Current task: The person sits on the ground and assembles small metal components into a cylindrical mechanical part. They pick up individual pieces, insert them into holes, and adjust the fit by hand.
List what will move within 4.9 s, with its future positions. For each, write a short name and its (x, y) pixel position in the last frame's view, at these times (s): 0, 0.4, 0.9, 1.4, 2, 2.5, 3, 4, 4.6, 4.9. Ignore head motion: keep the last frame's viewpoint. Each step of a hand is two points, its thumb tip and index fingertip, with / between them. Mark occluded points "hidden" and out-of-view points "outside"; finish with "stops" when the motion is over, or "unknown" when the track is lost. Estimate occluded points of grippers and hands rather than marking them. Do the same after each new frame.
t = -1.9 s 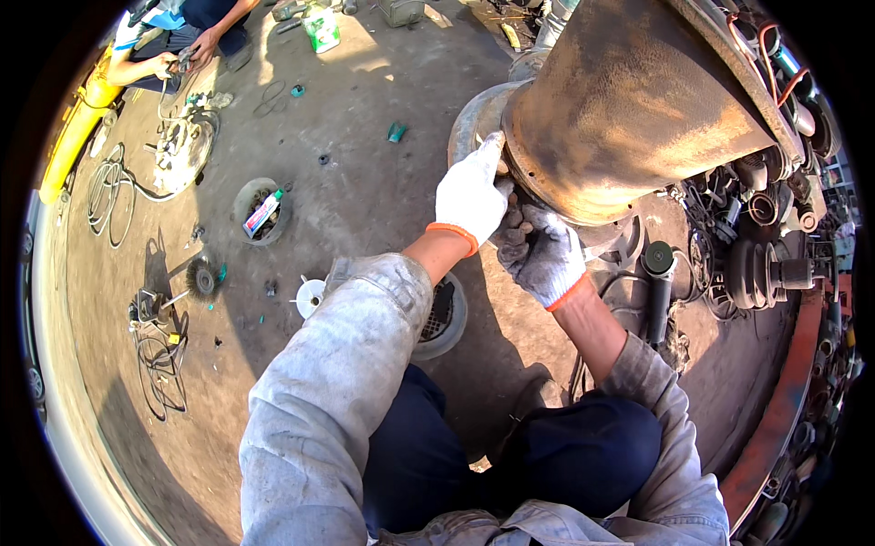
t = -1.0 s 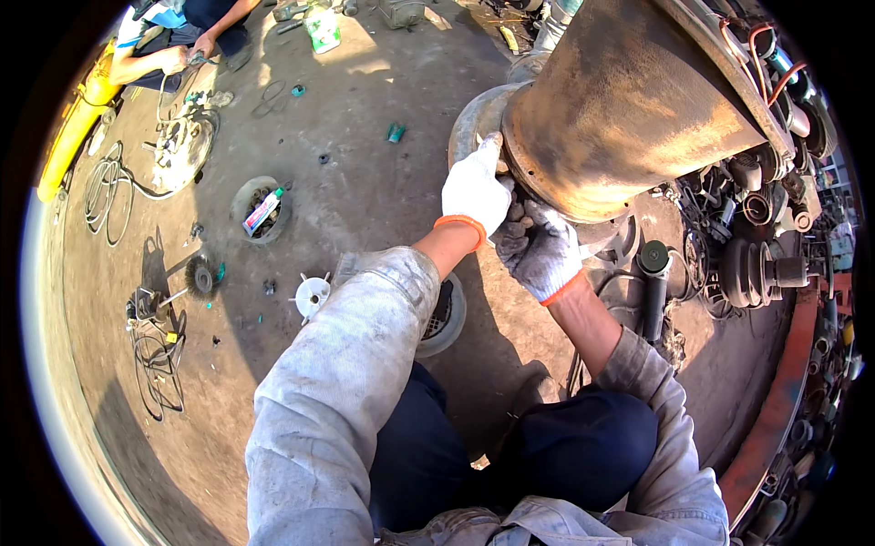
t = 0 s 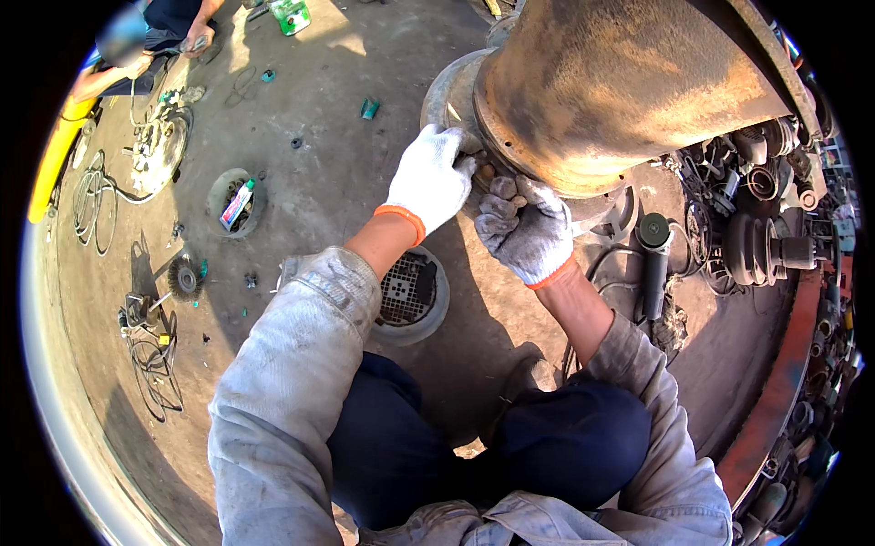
handful of rusty bolts: (513, 198) (507, 202) (504, 199) (496, 201) (490, 196) (490, 197) (491, 196) hidden hidden hidden
left hand: (466, 158)/(467, 143) (471, 162)/(468, 148) (459, 148)/(461, 138) (463, 153)/(460, 147) (465, 155)/(452, 126) (468, 157)/(458, 134) (467, 152)/(459, 120) (509, 250)/(518, 233) (515, 259)/(540, 259) (515, 256)/(536, 258)
right hand: (526, 177)/(507, 175) (515, 183)/(503, 179) (514, 184)/(502, 178) (510, 184)/(495, 176) (501, 178)/(490, 171) (504, 180)/(492, 172) (506, 181)/(491, 169) (528, 279)/(525, 250) (530, 301)/(523, 278) (530, 306)/(521, 286)

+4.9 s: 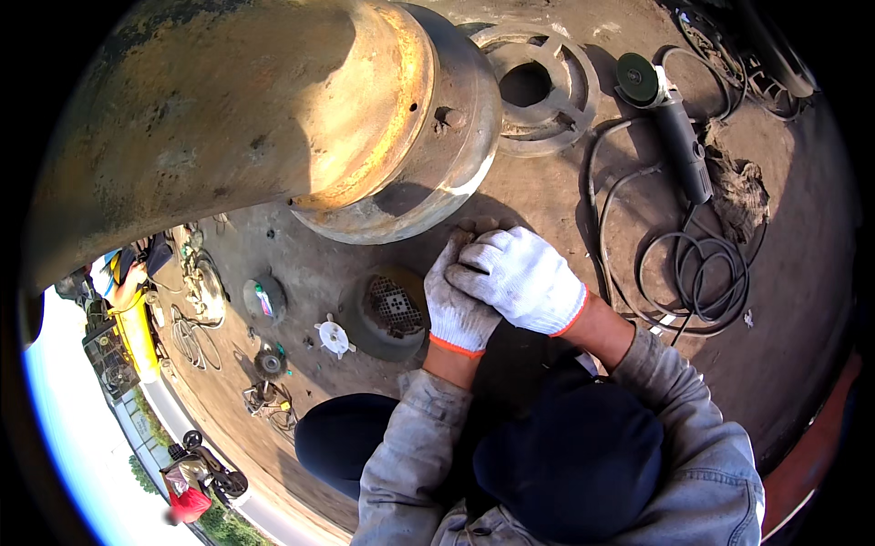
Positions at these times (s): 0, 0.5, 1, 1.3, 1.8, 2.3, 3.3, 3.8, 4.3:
handful of rusty bolts: hidden (479, 270) (508, 259) (502, 264) (491, 281) (481, 298) stops
short rusty bolt: hidden hidden hidden (490, 264) (489, 268) (337, 303) (288, 312) (290, 309) (327, 291)
left hand: (450, 236)/(468, 228) (455, 257)/(458, 241) (495, 273)/(482, 254) (499, 286)/(485, 266) (498, 272)/(479, 251) (333, 307)/(332, 295) (282, 323)/(282, 310) (293, 325)/(290, 303) (319, 312)/(320, 289)
right hand: (476, 291)/(455, 275) (474, 251)/(469, 225) (513, 244)/(511, 225) (508, 250)/(501, 233) (505, 251)/(489, 233) (493, 257)/(495, 240) (428, 312)/(433, 305) (362, 304)/(364, 295) (342, 282)/(342, 270)

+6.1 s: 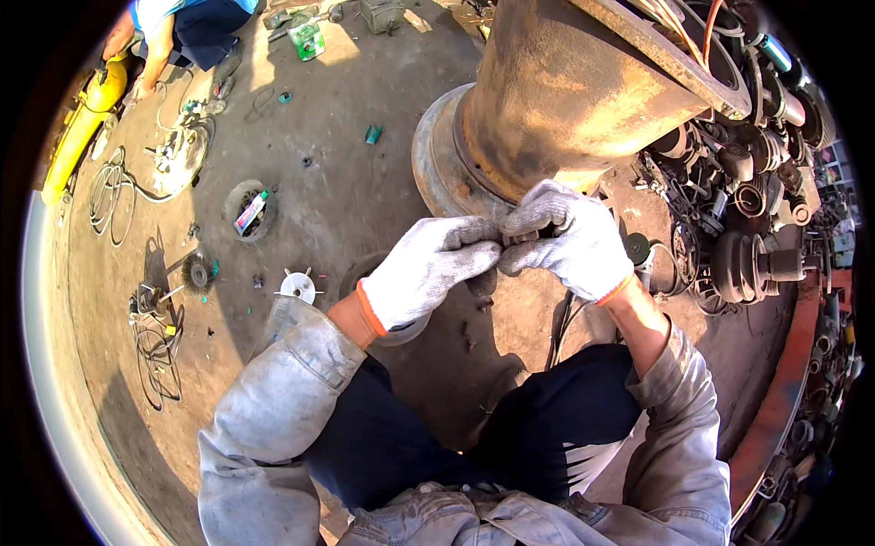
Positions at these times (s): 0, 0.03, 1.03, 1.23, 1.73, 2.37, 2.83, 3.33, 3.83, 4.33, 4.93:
short rusty bolt: (511, 238) (513, 238) (484, 209) (455, 183) hidden hidden hidden hidden hidden hidden hidden
left hand: (498, 248)/(509, 248) (499, 251)/(509, 250) (481, 220)/(480, 198) (449, 185)/(449, 174) (459, 176)/(450, 162) (464, 176)/(450, 148) (470, 178)/(447, 135) (473, 182)/(445, 142) (471, 186)/(450, 144) (477, 191)/(454, 142) (467, 187)/(449, 138)
right hand: (505, 264)/(511, 229) (508, 264)/(512, 228) (502, 247)/(498, 211) (510, 234)/(506, 200) (509, 254)/(507, 221) (473, 224)/(463, 189) (473, 218)/(463, 201) (469, 207)/(466, 194) (488, 195)/(480, 193) (490, 199)/(482, 195) (498, 196)/(488, 194)

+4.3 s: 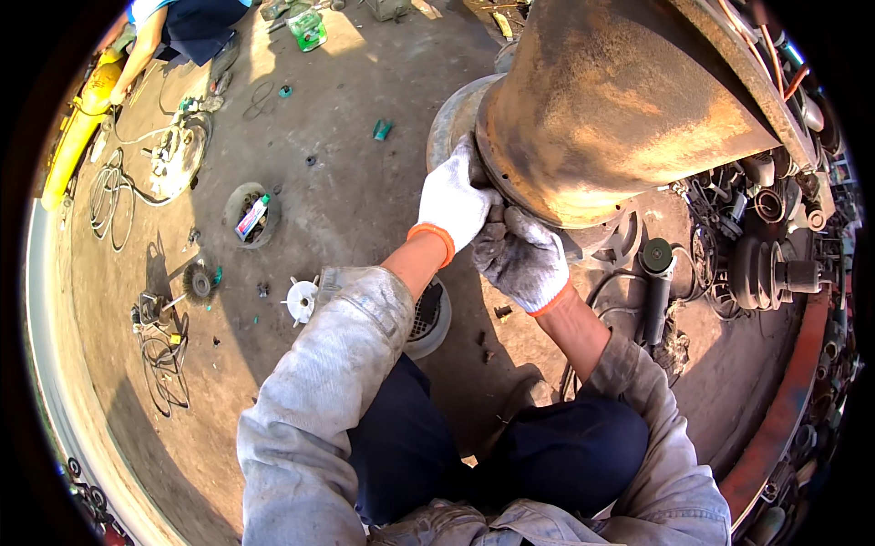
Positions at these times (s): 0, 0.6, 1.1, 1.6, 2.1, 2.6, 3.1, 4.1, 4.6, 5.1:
rusty cylindrical motor housing: (629, 109) (629, 109) (629, 109) (629, 109) (629, 109) (629, 109) (633, 98) (631, 79) (621, 82) (617, 81)
left hand: (498, 198)/(472, 141) (486, 193)/(466, 138) (484, 193)/(459, 134) (488, 190)/(462, 135) (493, 208)/(460, 160) (498, 210)/(476, 167) (489, 218)/(463, 176) (492, 201)/(468, 157) (496, 196)/(472, 156) (499, 204)/(471, 155)
right hand: (514, 209)/(505, 204) (522, 206)/(512, 203) (526, 216)/(517, 214) (509, 214)/(501, 217) (542, 256)/(521, 246) (773, 276)/(841, 242) (708, 153)/(778, 124) (707, 119)/(756, 101) (737, 114)/(768, 103) (745, 117)/(773, 108)

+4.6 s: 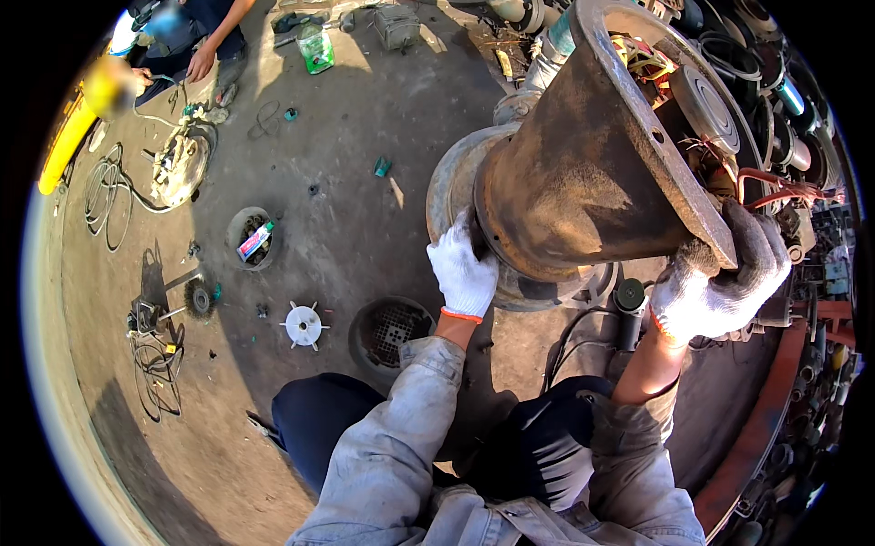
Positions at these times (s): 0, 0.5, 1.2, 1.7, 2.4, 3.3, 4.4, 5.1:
rusty cylindrical motor housing: (608, 171) (605, 167) (602, 169) (605, 169) (599, 169) (606, 182) (610, 185) (617, 199)
left hand: (487, 243)/(469, 206) (489, 250)/(467, 204) (492, 246)/(467, 202) (492, 245)/(471, 200) (491, 236)/(470, 197) (488, 235)/(472, 196) (474, 228)/(457, 194) (480, 234)/(467, 198)
right hand: (697, 228)/(735, 205) (707, 223)/(740, 206) (693, 222)/(742, 205) (698, 220)/(744, 207) (698, 217)/(743, 201) (683, 206)/(738, 192) (665, 196)/(717, 176) (675, 201)/(729, 192)

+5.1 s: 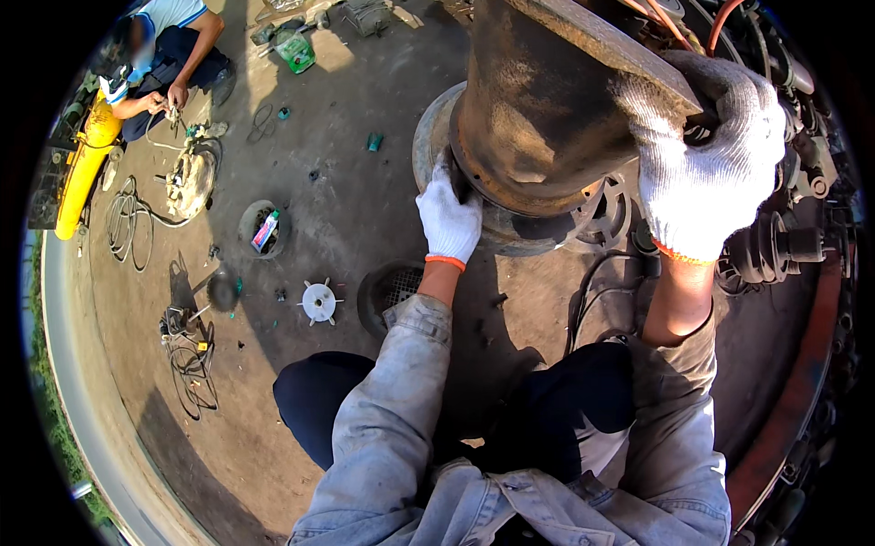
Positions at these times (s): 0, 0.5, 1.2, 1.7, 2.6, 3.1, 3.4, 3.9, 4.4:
rusty cylindrical motor housing: (561, 98) (558, 103) (536, 106) (527, 133) (512, 172) stops
left hand: (467, 185)/(448, 152) (470, 183)/(444, 153) (470, 197)/(440, 158) (468, 187)/(444, 157) (363, 225)/(359, 203) (381, 272)/(385, 260) (385, 272)/(390, 260) (380, 267)/(383, 255) (383, 303)/(384, 299)
right hand: (620, 81)/(677, 54) (616, 75)/(673, 47) (648, 67)/(686, 40) unknown

